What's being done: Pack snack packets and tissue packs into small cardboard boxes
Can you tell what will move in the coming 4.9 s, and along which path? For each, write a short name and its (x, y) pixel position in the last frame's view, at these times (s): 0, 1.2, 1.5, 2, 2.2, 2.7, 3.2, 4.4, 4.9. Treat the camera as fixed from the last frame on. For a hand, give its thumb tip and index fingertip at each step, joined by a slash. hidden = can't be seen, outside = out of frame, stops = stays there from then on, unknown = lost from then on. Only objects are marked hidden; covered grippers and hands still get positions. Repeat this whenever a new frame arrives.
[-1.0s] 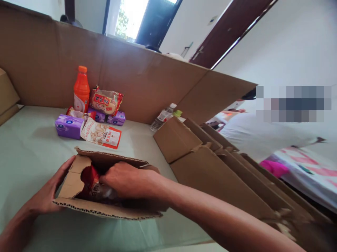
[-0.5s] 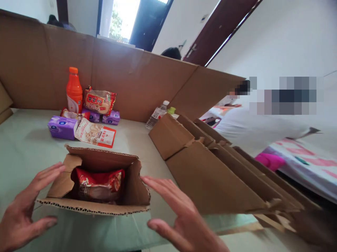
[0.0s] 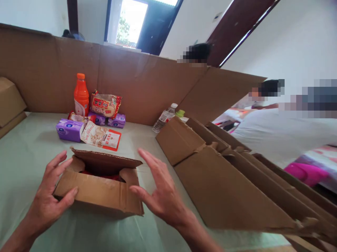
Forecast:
small cardboard box with clear tape: (100, 185) (68, 182) outside outside outside stops
small plain cardboard box: (221, 190) (221, 190) (221, 190) (221, 190) (221, 190) (221, 190) (167, 185) hidden (98, 179)
white snack pouch with orange edge: (101, 137) (101, 137) (101, 137) (101, 137) (101, 137) (101, 137) (101, 137) (115, 140) (226, 214)
left hand: (74, 185)/(72, 161) (40, 215)/(44, 186) outside outside outside (102, 192)/(105, 176) (109, 211)/(105, 171) unknown
right hand: (132, 191)/(136, 160) (102, 177)/(96, 164) (29, 156)/(34, 141) (52, 188)/(48, 185) (48, 191)/(43, 186) (172, 161)/(173, 149) (202, 217)/(193, 217) (118, 137)/(121, 139) (234, 211)/(229, 215)

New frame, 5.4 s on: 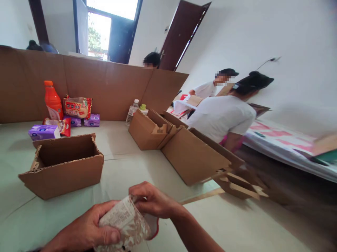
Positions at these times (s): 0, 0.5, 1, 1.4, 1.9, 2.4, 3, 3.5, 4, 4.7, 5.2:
small plain cardboard box: (66, 167) (66, 167) (66, 167) (74, 167) (73, 166) (73, 163) (71, 162) (73, 165) (19, 180) outside outside
white snack pouch with orange edge: (126, 225) (114, 209) (98, 121) (68, 168) (75, 165) (75, 165) hidden hidden hidden hidden hidden
left hand: (116, 230)/(127, 204) (112, 212)/(105, 222) (50, 175)/(51, 167) (32, 180)/(43, 176) (41, 180)/(44, 168) (44, 179)/(43, 169) (49, 166)/(48, 153) (57, 183)/(61, 163) outside outside unknown
right hand: (130, 212)/(139, 213) (112, 215)/(117, 220) (99, 132)/(92, 129) (73, 164)/(77, 169) (88, 149)/(86, 152) (90, 148)/(84, 150) (90, 159)/(85, 155) (94, 159)/(88, 159) (63, 163)/(60, 157) unknown

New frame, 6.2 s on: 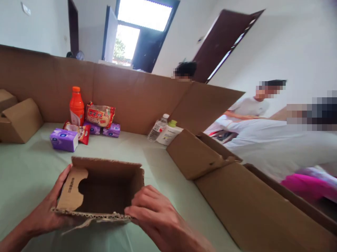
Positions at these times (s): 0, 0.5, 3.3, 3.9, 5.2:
small cardboard box with printed flap: (100, 190) (86, 190) (96, 188) (89, 184) (93, 191)
purple tissue pack: (64, 139) (64, 139) (91, 184) (83, 190) hidden
left hand: (77, 214)/(65, 165) (59, 213)/(49, 167) (59, 200)/(68, 207) (56, 203)/(75, 196) (70, 198)/(81, 181)
right hand: (135, 212)/(128, 217) (137, 170)/(130, 169) (101, 196)/(98, 178) (94, 204)/(92, 185) (119, 193)/(110, 183)

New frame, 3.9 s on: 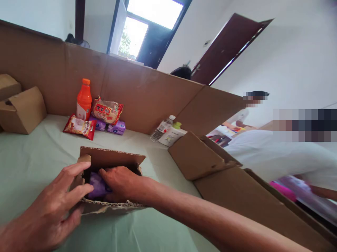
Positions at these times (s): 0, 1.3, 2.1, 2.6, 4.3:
small cardboard box with printed flap: (112, 181) (106, 187) outside outside (3, 133)
left hand: (74, 198)/(94, 192) (84, 193)/(94, 176) outside outside (124, 237)/(138, 218)
right hand: (106, 199)/(102, 180) (134, 190)/(123, 179) (104, 183)/(101, 180) (104, 189)/(100, 186) (201, 147)/(200, 150)

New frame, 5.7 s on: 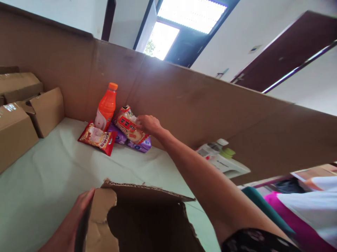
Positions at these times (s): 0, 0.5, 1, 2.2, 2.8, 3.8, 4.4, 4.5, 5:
small taped cardboard box: (140, 220) (143, 247) outside outside outside outside outside outside outside
red and beige rice cracker bag: (131, 126) outside outside (129, 228) outside outside hidden hidden hidden
left hand: (97, 197)/(103, 181) outside/(91, 181) outside/(94, 185) outside/(96, 187) outside/(96, 187) (107, 251)/(120, 231) (99, 224)/(102, 195) (100, 224)/(111, 203) outside
right hand: (133, 124)/(137, 125) (290, 188)/(290, 190) outside outside/(143, 247) outside/(133, 239) outside/(174, 213) outside/(178, 228) outside/(172, 232) (183, 241)/(162, 213)

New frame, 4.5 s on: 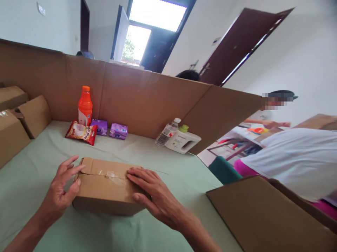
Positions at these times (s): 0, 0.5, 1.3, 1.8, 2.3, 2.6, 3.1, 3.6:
small taped cardboard box: (110, 185) (104, 190) (44, 132) (48, 124) (52, 119) (48, 120) stops
red snack packet with pink picture: (82, 132) (82, 132) (82, 132) (82, 132) (82, 132) (73, 125) (68, 135) (123, 157)
left hand: (77, 179)/(83, 166) (82, 212)/(91, 188) (44, 135)/(36, 131) (51, 127)/(43, 122) (55, 128)/(43, 115) (80, 133)/(75, 124) (68, 148)/(67, 146) (102, 166)/(103, 168)
right hand: (132, 192)/(123, 176) (130, 181)/(120, 170) (100, 191)/(94, 186) (100, 191)/(93, 187) (100, 191)/(93, 187) (100, 190)/(93, 186) (97, 189)/(92, 186) (144, 172)/(139, 166)

